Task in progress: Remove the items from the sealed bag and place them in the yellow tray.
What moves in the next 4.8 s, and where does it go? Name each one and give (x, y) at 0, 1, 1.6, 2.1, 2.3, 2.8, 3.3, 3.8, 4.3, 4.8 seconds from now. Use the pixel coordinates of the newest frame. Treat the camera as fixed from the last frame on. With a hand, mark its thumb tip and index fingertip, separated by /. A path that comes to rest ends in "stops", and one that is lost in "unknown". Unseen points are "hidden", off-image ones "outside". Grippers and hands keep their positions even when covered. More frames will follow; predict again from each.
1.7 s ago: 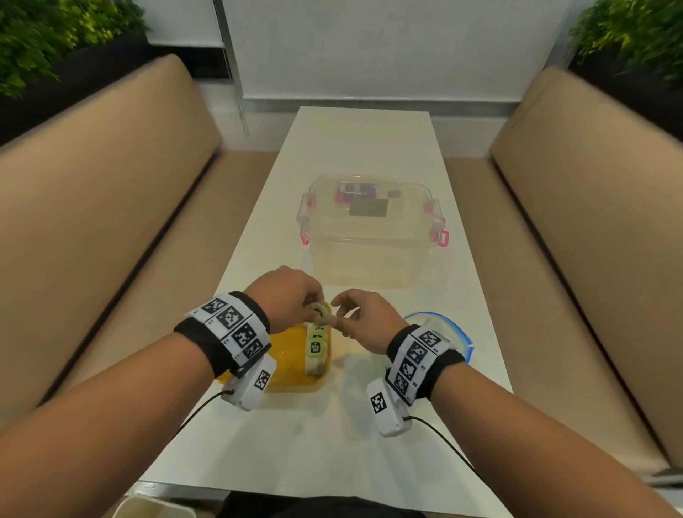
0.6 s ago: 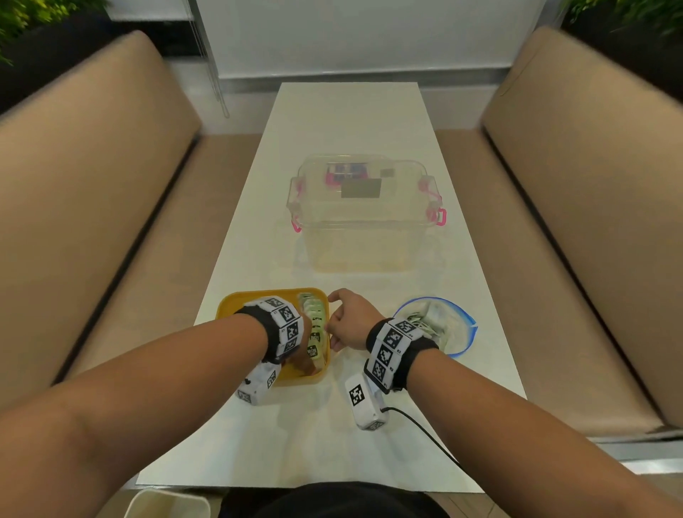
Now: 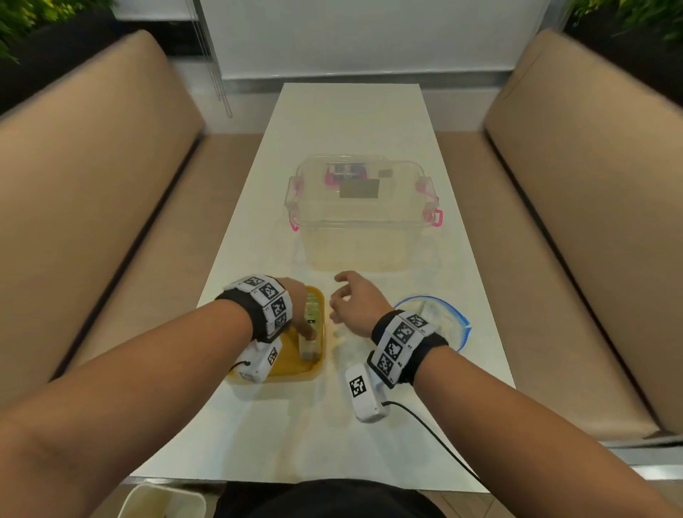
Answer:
clear zip bag with blue seal: (432, 324) (426, 346) (437, 352) (439, 357) (435, 358) (427, 352) stops
small pale green packet: hidden hidden hidden (436, 339) (431, 323) (407, 295) (334, 304) (315, 310) (315, 286) (304, 353)
small pale green packet: hidden hidden (438, 329) (447, 334) (444, 329) (425, 295) (380, 270) (344, 291) (340, 289) (366, 289)
left hand: (321, 338)/(291, 326) (418, 358)/(407, 302) (436, 334)/(422, 312) (440, 337)/(433, 329) (432, 320)/(436, 316) (413, 286)/(419, 284) (328, 284)/(337, 282) (308, 292)/(311, 289) (310, 275)/(313, 275) (299, 347)/(304, 339)
right hand: (336, 299)/(333, 279) (433, 357)/(439, 306) (448, 345)/(442, 313) (449, 342)/(442, 310) (440, 337)/(440, 306) (405, 300)/(402, 289) (371, 272)/(363, 277) (329, 296)/(318, 278) (315, 293)/(322, 304) (365, 292)/(350, 295)

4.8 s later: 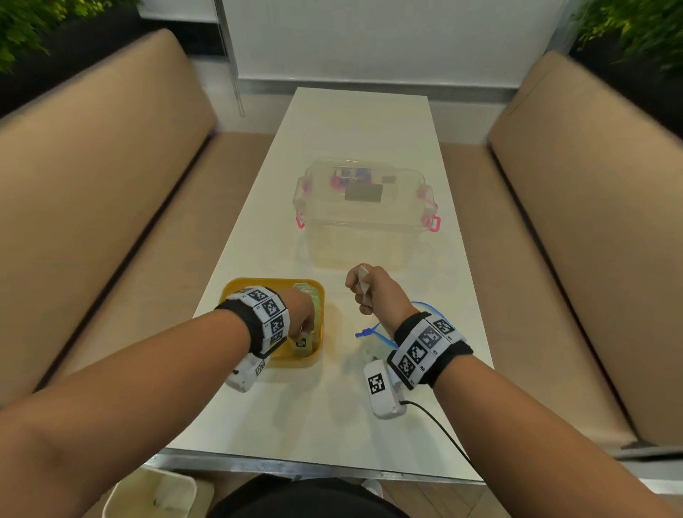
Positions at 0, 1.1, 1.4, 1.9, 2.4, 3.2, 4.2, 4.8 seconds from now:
small pale green packet: (364, 283) (374, 287) (384, 288) (383, 282) (313, 318) (309, 336) hidden hidden
small pale green packet: hidden hidden hidden hidden hidden hidden (409, 315) (443, 273)
left hand: (298, 335)/(303, 328) (378, 273)/(374, 273) (388, 273)/(385, 274) (387, 267)/(386, 266) (315, 307)/(314, 302) (311, 340)/(310, 332) (408, 303)/(409, 304) (420, 296)/(415, 292)
right hand: (363, 285)/(349, 288) (378, 291)/(376, 292) (388, 292)/(386, 292) (388, 284)/(386, 290) (413, 320)/(412, 301) (427, 296)/(422, 300) (441, 300)/(426, 298) (437, 266)/(450, 285)

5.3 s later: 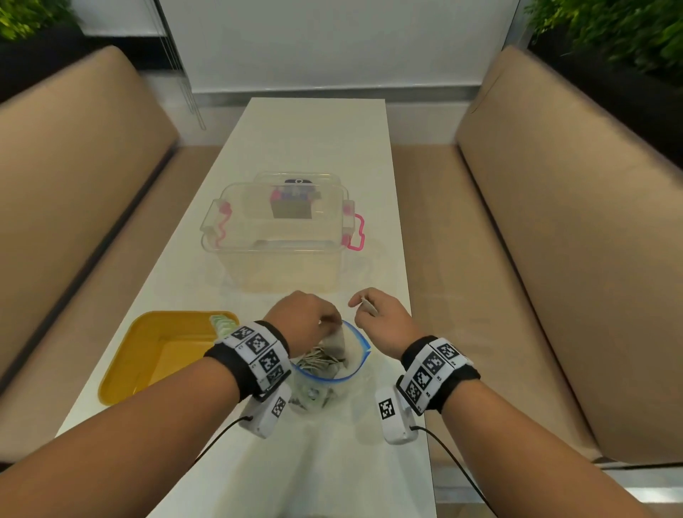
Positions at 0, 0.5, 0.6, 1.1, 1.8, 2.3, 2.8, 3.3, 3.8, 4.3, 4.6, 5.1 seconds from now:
clear zip bag with blue seal: (326, 366) (326, 366) (326, 366) (326, 366) (326, 366) (326, 366) (326, 366) (326, 366) (317, 366) (333, 344) (329, 364) (335, 360)
small pale green packet: (368, 305) (321, 298) (311, 296) (251, 302) (261, 307) (214, 311) (196, 344) (203, 336) stops
small pale green packet: (333, 335) (294, 305) (269, 305) (209, 299) (211, 387) stops
left hand: (336, 322)/(341, 324) (276, 303)/(297, 292) (258, 291)/(276, 286) (196, 285)/(209, 288) (203, 377)/(220, 366) (194, 299)/(199, 300) (172, 324)/(183, 326) (190, 312)/(191, 309) (299, 351)/(320, 341) (324, 366)/(326, 299) (314, 391)/(321, 332) (343, 364)/(326, 352)
right hand: (361, 316)/(351, 308) (305, 301)/(301, 307) (285, 301)/(284, 295) (215, 307)/(218, 302) (253, 308)/(244, 304) (207, 319)/(212, 316) (219, 345)/(238, 305) (226, 328)/(241, 297) (335, 339)/(333, 328) (349, 364)/(348, 314) (344, 381)/(347, 337) (344, 373)/(351, 329)

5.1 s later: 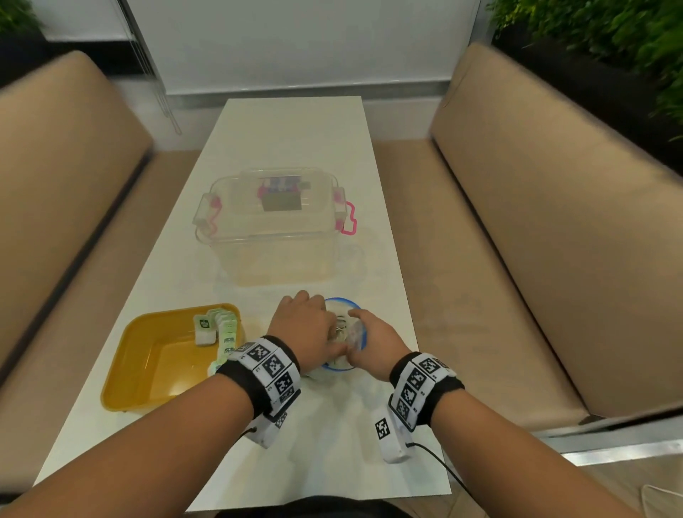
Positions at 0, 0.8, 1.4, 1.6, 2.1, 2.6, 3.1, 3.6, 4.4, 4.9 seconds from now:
clear zip bag with blue seal: (339, 337) (325, 354) (317, 346) (312, 343) (288, 337) stops
small pale green packet: (351, 332) (355, 313) (343, 338) (336, 330) (333, 310) (282, 298) (238, 299) (247, 295) (213, 295) (201, 339)
small pale green packet: hidden hidden hidden (316, 337) (305, 318) (241, 314) (183, 299) (181, 349) (182, 337) hidden
left hand: (348, 341)/(329, 332) (343, 304)/(319, 324) (301, 345)/(301, 331) (312, 330)/(306, 332) (305, 314)/(305, 308) (250, 295)/(244, 304) (186, 290)/(191, 288) (184, 342)/(181, 339) (190, 288)/(195, 285) (178, 332)/(190, 333)
right hand: (349, 351)/(351, 310) (353, 320)/(346, 311) (335, 353)/(334, 327) (323, 342)/(323, 322) (316, 308)/(312, 315) (250, 315)/(257, 301) (204, 302)/(208, 305) (236, 310)/(236, 302) (208, 304)/(209, 308) (226, 337)/(238, 309)

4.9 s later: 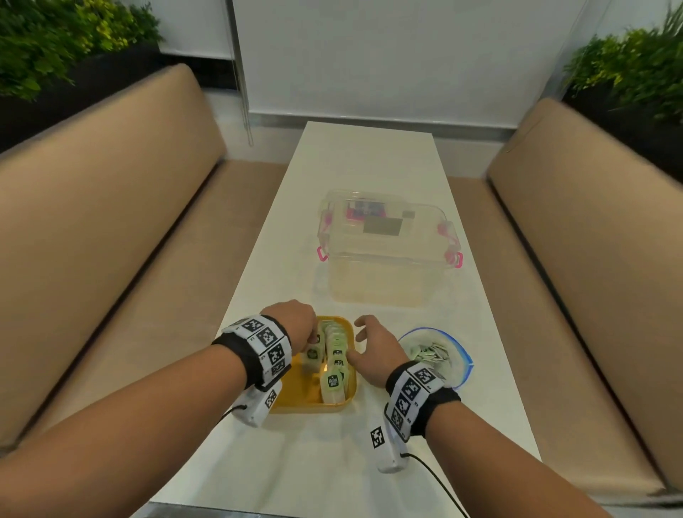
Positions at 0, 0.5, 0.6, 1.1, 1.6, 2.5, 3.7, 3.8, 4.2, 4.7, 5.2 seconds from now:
clear zip bag with blue seal: (433, 358) (433, 358) (433, 358) (449, 368) (448, 359) (430, 376) (392, 365) stops
small pale green packet: hidden hidden hidden hidden hidden (453, 378) (395, 294) (385, 297) (362, 295) (369, 301) (356, 308)
small pale green packet: hidden hidden hidden hidden hidden hidden (365, 289) (358, 289) (341, 289) (303, 374) (315, 356)
left hand: (301, 338)/(309, 341) (307, 330)/(305, 327) (330, 321)/(325, 319) (428, 376)/(418, 373) (435, 360)/(437, 358) (413, 388)/(423, 379) (370, 280)/(365, 284) (362, 279)/(357, 281) (339, 285)/(339, 284) (296, 362)/(301, 357) (335, 333)/(331, 317)
right hand: (347, 350)/(354, 324) (355, 340)/(361, 320) (378, 326)/(376, 316) (453, 378)/(455, 345) (448, 385)/(452, 328) (448, 385)/(450, 379) (371, 295)/(367, 297) (355, 300)/(358, 300) (332, 298)/(336, 301) (358, 304)/(358, 310) (349, 316)/(352, 321)

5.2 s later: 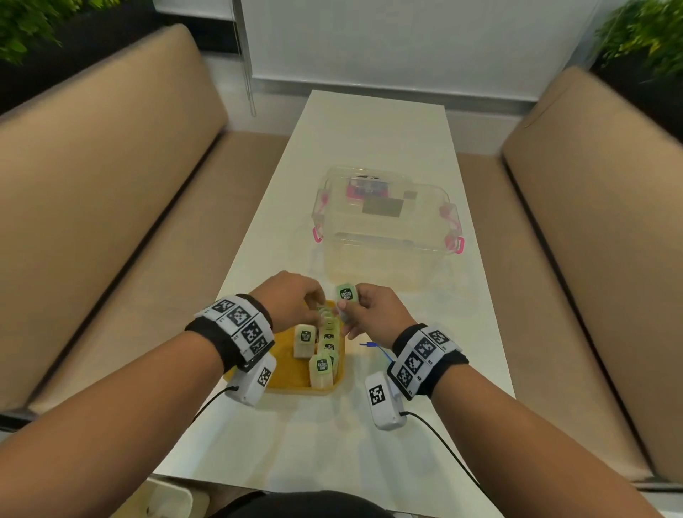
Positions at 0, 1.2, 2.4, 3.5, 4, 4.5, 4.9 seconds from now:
clear zip bag with blue seal: (382, 352) (382, 352) (445, 365) (453, 376) (460, 377) stops
small pale green packet: (346, 295) (309, 344) (318, 346) (318, 346) (318, 346) (318, 346) hidden
small pale green packet: hidden hidden hidden hidden (473, 334) (501, 339) (504, 341)
left hand: (325, 319)/(321, 302) (307, 330)/(309, 322) (426, 348)/(429, 329) (454, 375)/(427, 345) (470, 322)/(467, 324) (452, 350)/(457, 346) (460, 332)/(460, 333)
right hand: (340, 302)/(343, 307) (342, 334)/(349, 306) (488, 356)/(473, 355) (463, 387)/(464, 352) (479, 346)/(477, 317) (495, 346)/(501, 351) (489, 347)/(484, 335)

